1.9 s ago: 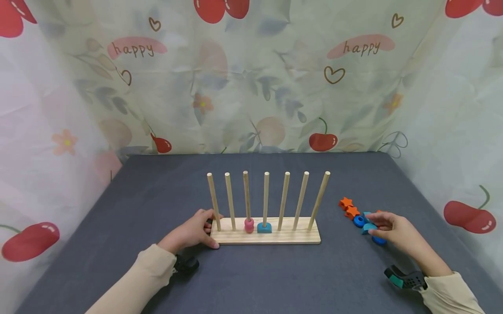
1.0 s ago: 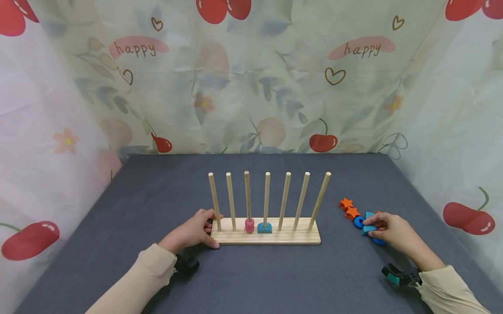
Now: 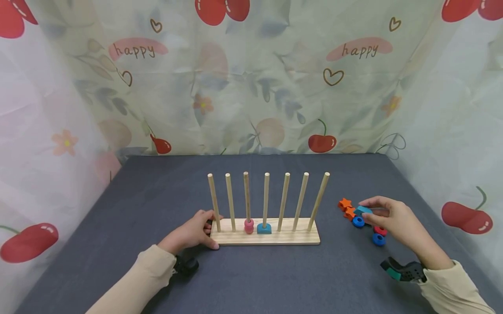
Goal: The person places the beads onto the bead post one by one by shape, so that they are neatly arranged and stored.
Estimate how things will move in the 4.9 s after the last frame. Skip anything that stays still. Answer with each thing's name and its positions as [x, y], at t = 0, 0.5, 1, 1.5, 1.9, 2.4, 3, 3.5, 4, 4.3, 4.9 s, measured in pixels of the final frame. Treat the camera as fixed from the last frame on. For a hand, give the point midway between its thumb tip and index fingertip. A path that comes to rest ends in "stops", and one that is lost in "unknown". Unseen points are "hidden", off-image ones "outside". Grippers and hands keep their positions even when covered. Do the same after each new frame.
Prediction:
light blue semicircle bead: [364, 210] [352, 198] [329, 185] [301, 174] [280, 171] [269, 171] [265, 177] [265, 193] [264, 215] [264, 221] [263, 225]
right hand: [354, 209] [346, 198] [330, 187] [300, 173] [279, 171] [268, 171] [265, 174] [265, 190] [264, 210] [264, 215] [263, 219]

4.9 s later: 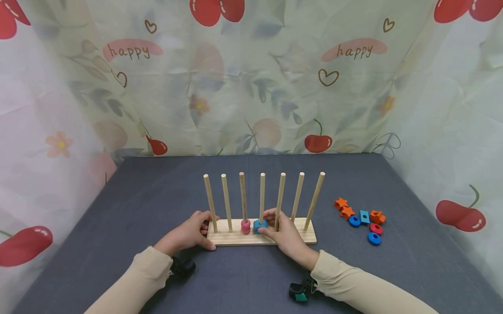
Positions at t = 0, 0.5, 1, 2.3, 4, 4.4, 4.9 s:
light blue semicircle bead: [364, 216] [364, 216] [364, 216] hidden [365, 216] [366, 208] [359, 193]
right hand: [260, 220] [261, 221] [264, 220] [340, 211] [355, 214] [356, 205] [350, 191]

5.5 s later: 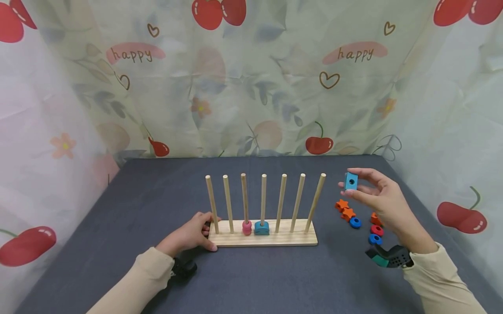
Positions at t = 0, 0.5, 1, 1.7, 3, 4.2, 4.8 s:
light blue semicircle bead: [351, 181] [339, 183] [314, 185] [293, 171] [263, 177] [262, 214] [262, 222]
right hand: [343, 181] [334, 181] [308, 185] [292, 170] [263, 174] [262, 209] [262, 217]

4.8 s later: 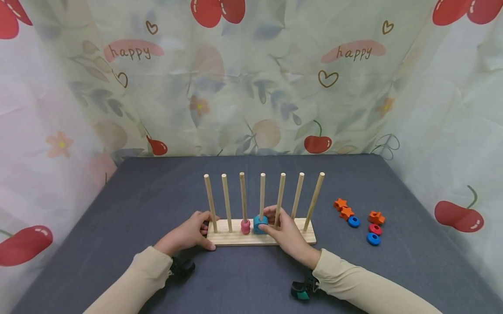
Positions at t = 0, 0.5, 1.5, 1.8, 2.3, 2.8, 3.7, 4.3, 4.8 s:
right hand: [261, 216] [261, 217] [283, 232] [299, 229] [337, 217] [364, 217] [366, 229] [361, 234] [358, 234]

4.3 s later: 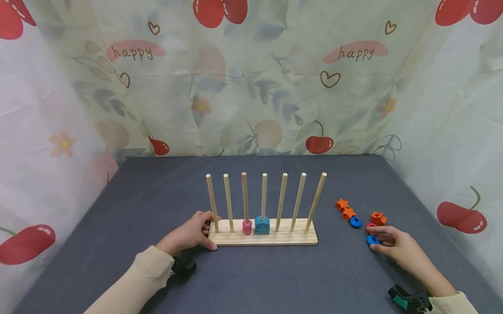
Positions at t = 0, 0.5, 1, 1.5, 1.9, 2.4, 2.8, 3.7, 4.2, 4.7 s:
dark blue round bead: [373, 241] [372, 239] [358, 222] [347, 191] [320, 176] [296, 170] [286, 171] [283, 183] [281, 203] [279, 220]
right hand: [363, 235] [360, 234] [348, 218] [338, 190] [315, 178] [291, 172] [283, 171] [284, 180] [281, 198] [278, 215]

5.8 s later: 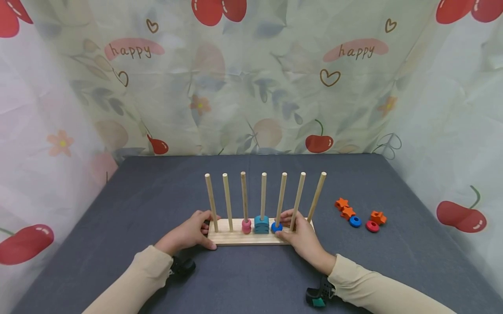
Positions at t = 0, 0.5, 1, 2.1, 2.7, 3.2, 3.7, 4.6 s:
dark blue round bead: [355, 222] [355, 222] [355, 222] [355, 222] [355, 222] [353, 222] [350, 225] [343, 201]
right hand: [277, 223] [277, 222] [279, 222] [346, 207] [350, 212] [348, 217] [345, 223] [336, 199]

